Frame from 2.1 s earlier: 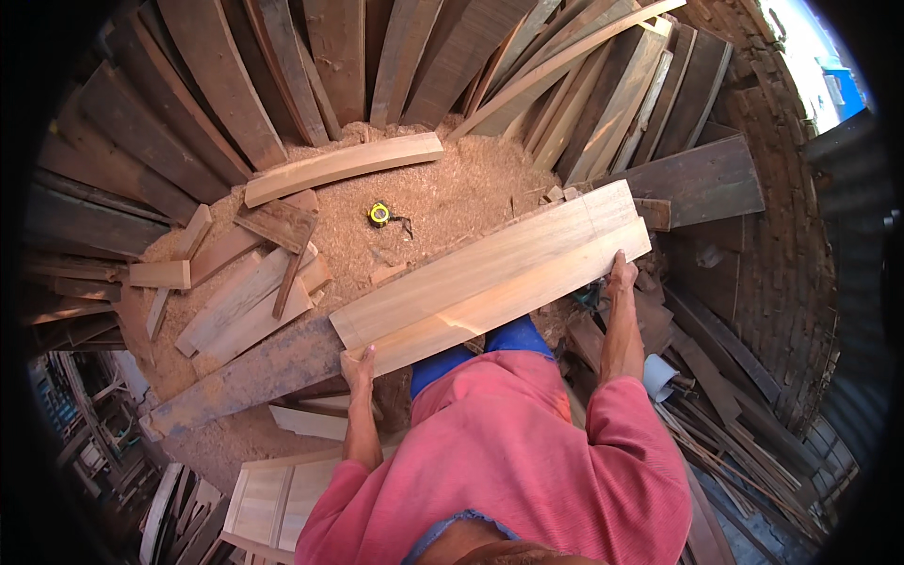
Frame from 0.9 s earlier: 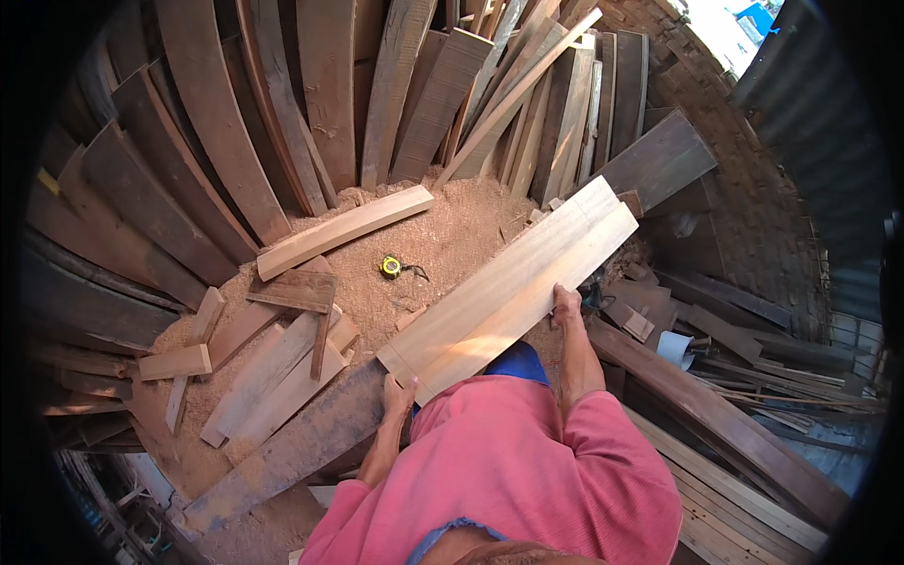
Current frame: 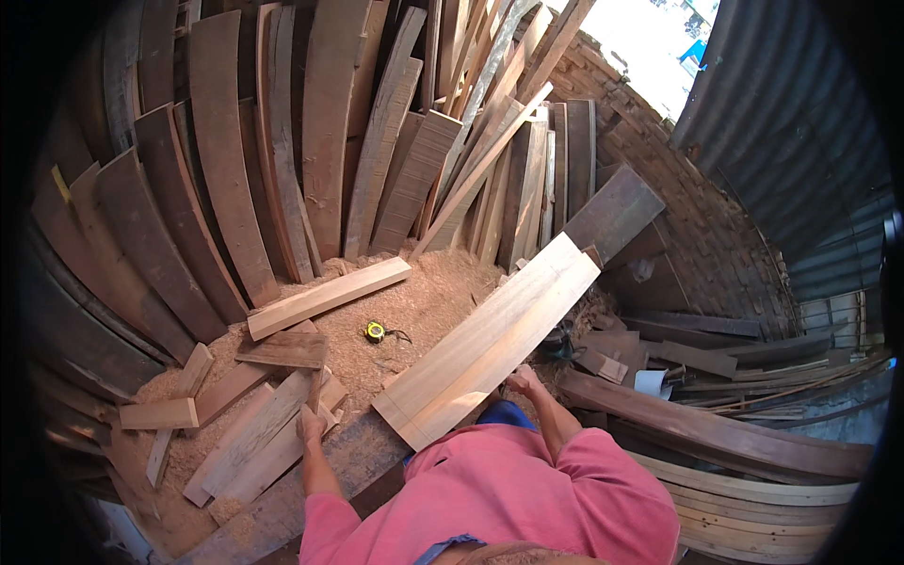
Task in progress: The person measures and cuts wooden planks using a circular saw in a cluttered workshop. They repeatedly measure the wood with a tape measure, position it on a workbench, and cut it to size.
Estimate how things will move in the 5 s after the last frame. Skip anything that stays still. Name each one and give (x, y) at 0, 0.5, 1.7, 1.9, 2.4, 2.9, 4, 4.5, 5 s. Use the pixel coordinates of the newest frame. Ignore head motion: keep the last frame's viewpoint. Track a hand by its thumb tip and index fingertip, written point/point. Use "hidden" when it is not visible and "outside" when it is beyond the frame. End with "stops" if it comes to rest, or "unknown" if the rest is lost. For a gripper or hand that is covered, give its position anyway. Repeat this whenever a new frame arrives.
wide pale wooden panel: (490, 340) (490, 340) (490, 340) (490, 340) (507, 319) stops
wooden T-square saw guide: (284, 350) (308, 349) (548, 313) (538, 315) (536, 319) (539, 293) (554, 268) stops
left hand: (322, 417)/(306, 409) (338, 421)/(330, 417) (527, 399)/(521, 396) (527, 408)/(521, 401) (540, 411)/(532, 407) (533, 395)/(533, 381) (541, 356)/(556, 329) stops
right hand: (504, 373)/(504, 374) (501, 394)/(503, 391) (584, 332)/(562, 334) (601, 314)/(575, 318) (599, 282)/(565, 274) (574, 326)/(562, 330) (569, 316)/(560, 314) stops

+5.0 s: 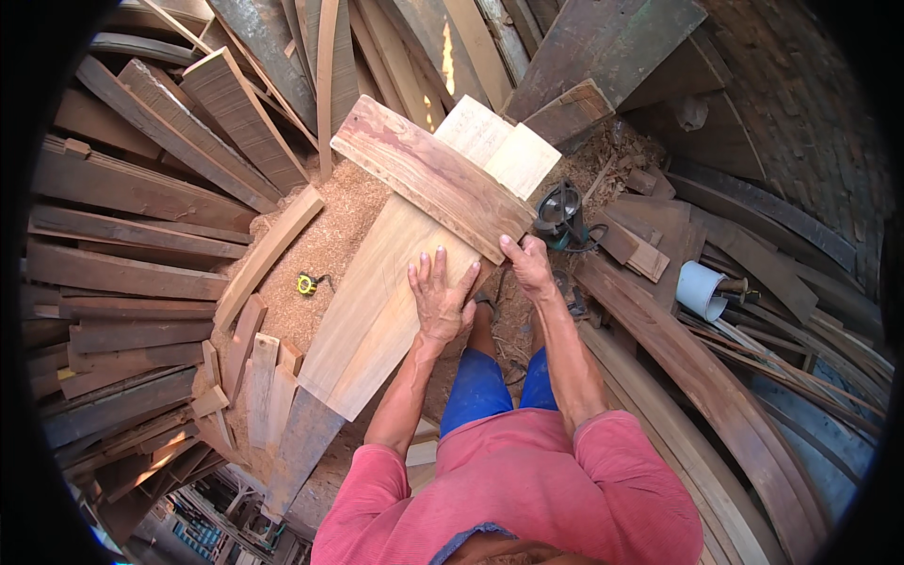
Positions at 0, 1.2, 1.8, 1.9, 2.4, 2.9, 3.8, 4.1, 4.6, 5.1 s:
teal circular saw: (562, 216) (562, 216) (575, 236) (577, 240) (591, 263) (612, 287) (595, 288) (561, 269) (550, 249) (562, 238)
left hand: (469, 302)/(478, 265) (465, 305)/(473, 271) (472, 306)/(484, 279) (471, 309)/(482, 282) (463, 311)/(471, 273) (467, 303)/(475, 266) (474, 296)/(481, 257) (480, 295)/(488, 258) (505, 384)/(482, 372) (546, 436)/(546, 438)
right hand: (500, 238)/(494, 235) (536, 284)/(543, 276) (555, 248)/(556, 243) (556, 243)/(557, 239) (586, 272)/(590, 270) (614, 306)/(615, 296) (596, 328)/(603, 308) (561, 306)/(566, 279) (563, 279)/(561, 259) (566, 266)/(568, 257)

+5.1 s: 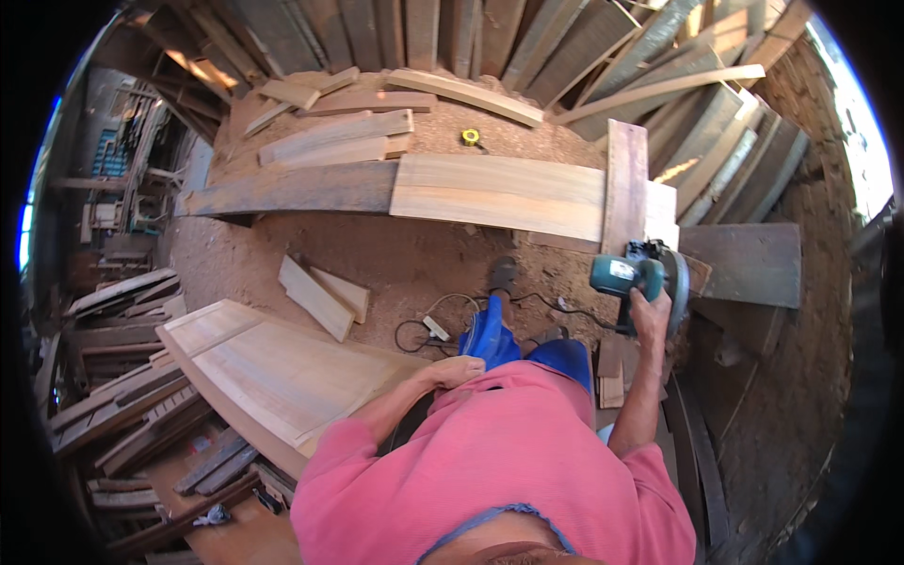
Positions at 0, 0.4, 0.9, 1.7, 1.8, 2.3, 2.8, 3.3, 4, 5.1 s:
teal circular saw: (643, 280) (640, 278) (638, 282) (641, 283) (641, 282) (649, 286) (657, 310) (660, 293) (651, 280) (657, 291)
left hand: (483, 373)/(475, 377) (494, 379)/(477, 382) (529, 308)/(530, 295) (555, 262)/(580, 234) (550, 261)/(582, 239) (549, 246)/(577, 242) (549, 247)/(577, 243) (552, 246)/(577, 244) (548, 251)/(576, 242) (550, 257)/(569, 226)
right hand: (635, 288)/(638, 288) (628, 289)/(635, 283) (622, 289)/(632, 282) (617, 295)/(627, 292) (617, 300)/(626, 296) (629, 314)/(637, 305) (637, 336)/(645, 329) (642, 320)/(649, 313) (628, 305)/(636, 299) (640, 318)/(647, 311)

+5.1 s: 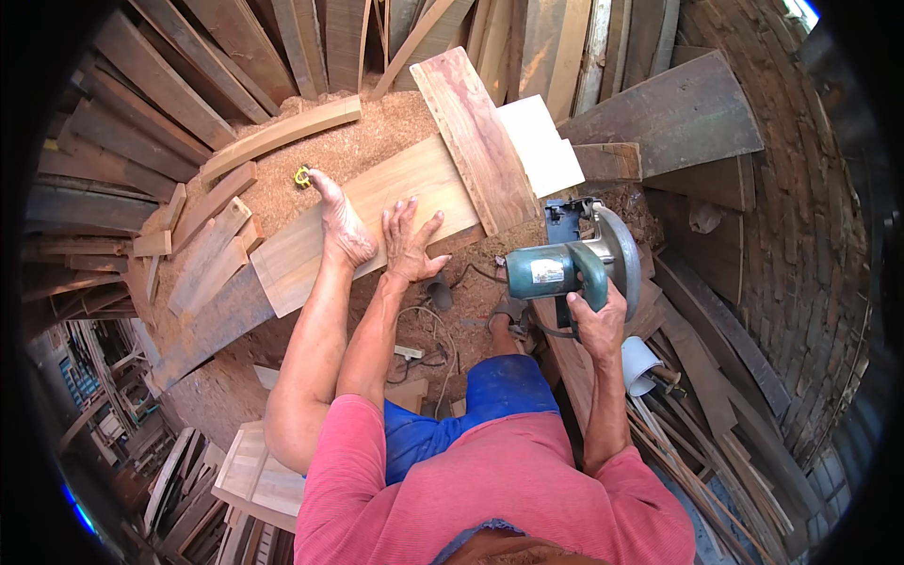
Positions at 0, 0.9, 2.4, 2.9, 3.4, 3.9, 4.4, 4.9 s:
teal circular saw: (573, 264) (530, 255) (517, 234) (516, 233) (515, 231) (512, 223) (507, 212) (504, 203)
right hand: (571, 296)/(577, 279) (531, 292)/(537, 282) (518, 280)/(524, 270) (518, 276)/(523, 267) (517, 274)/(521, 263) (514, 266)/(519, 257) (506, 252)/(513, 246) (505, 246)/(511, 237)

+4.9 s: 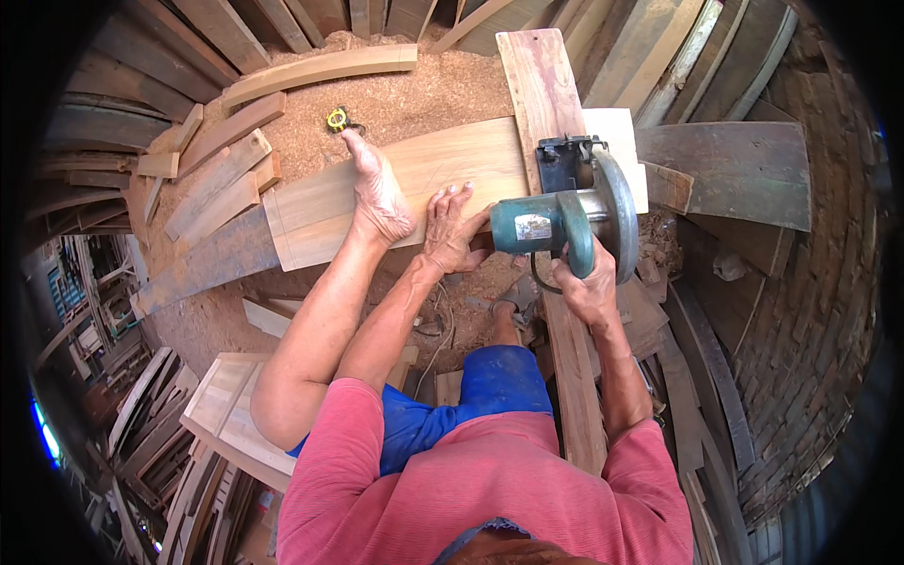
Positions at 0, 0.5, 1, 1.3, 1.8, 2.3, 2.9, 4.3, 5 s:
teal circular saw: (568, 216) (566, 205) (566, 195) (564, 187) (562, 175) (560, 166) (560, 153) (671, 255) (612, 276)
left hand: (485, 250)/(494, 208) (487, 252)/(489, 216) (484, 253)/(483, 219) (484, 255)/(486, 218) (484, 256)/(491, 215) (484, 256)/(497, 211) (484, 257)/(498, 210) (464, 250)/(487, 198) (458, 248)/(483, 190)
right hand: (558, 263)/(566, 254) (559, 254)/(564, 240) (557, 240)/(565, 230) (557, 231)/(564, 221) (555, 219)/(562, 210) (554, 208)/(560, 197) (553, 190)/(557, 177) (668, 272)/(674, 256) (604, 281)/(610, 270)

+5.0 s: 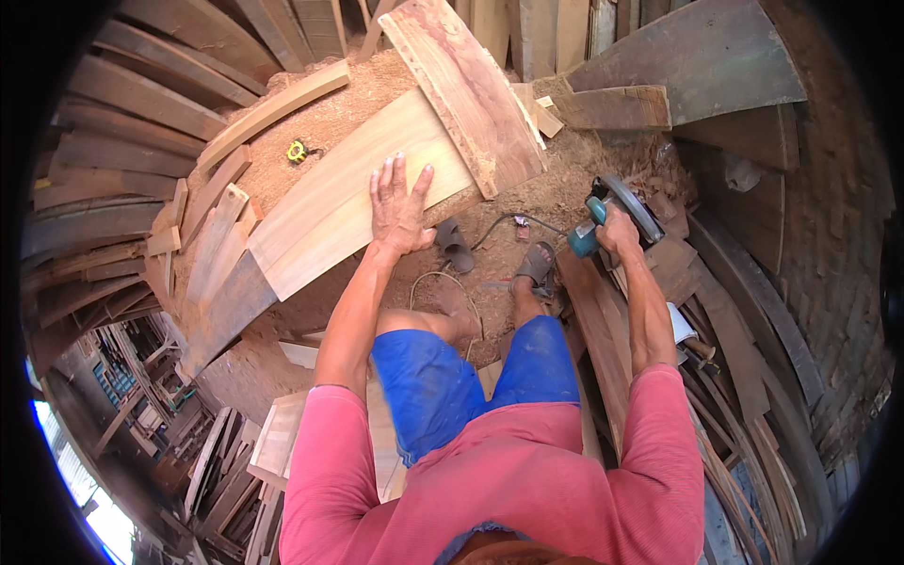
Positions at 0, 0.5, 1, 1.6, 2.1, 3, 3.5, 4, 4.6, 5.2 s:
wide pale wooden panel: (384, 177) (384, 177) (384, 177) (384, 177) (384, 177) (371, 200) (371, 203) (387, 182) (387, 209) (264, 200)
wooden T-square saw guide: (462, 93) (462, 93) (462, 93) (462, 93) (473, 82) (208, 206) stops
teal circular saw: (616, 219) (626, 194) (593, 190) (569, 202) stops
left hand: (427, 233)/(427, 167) (421, 234)/(423, 173) (425, 240)/(425, 176) (438, 236)/(436, 172) (449, 229)/(443, 164) (237, 257)/(230, 240) (254, 242)/(233, 231) (321, 217)/(311, 189) (319, 239)/(314, 212) (240, 245)/(253, 201)
right hand: (604, 225)/(608, 212) (604, 203)/(607, 199) (541, 219)/(543, 212) (581, 174)/(584, 163) (566, 153)/(572, 144) (421, 206)/(477, 186) (414, 212)/(466, 194) (474, 198)/(478, 205) (448, 205)/(456, 198) (265, 280)/(277, 236)

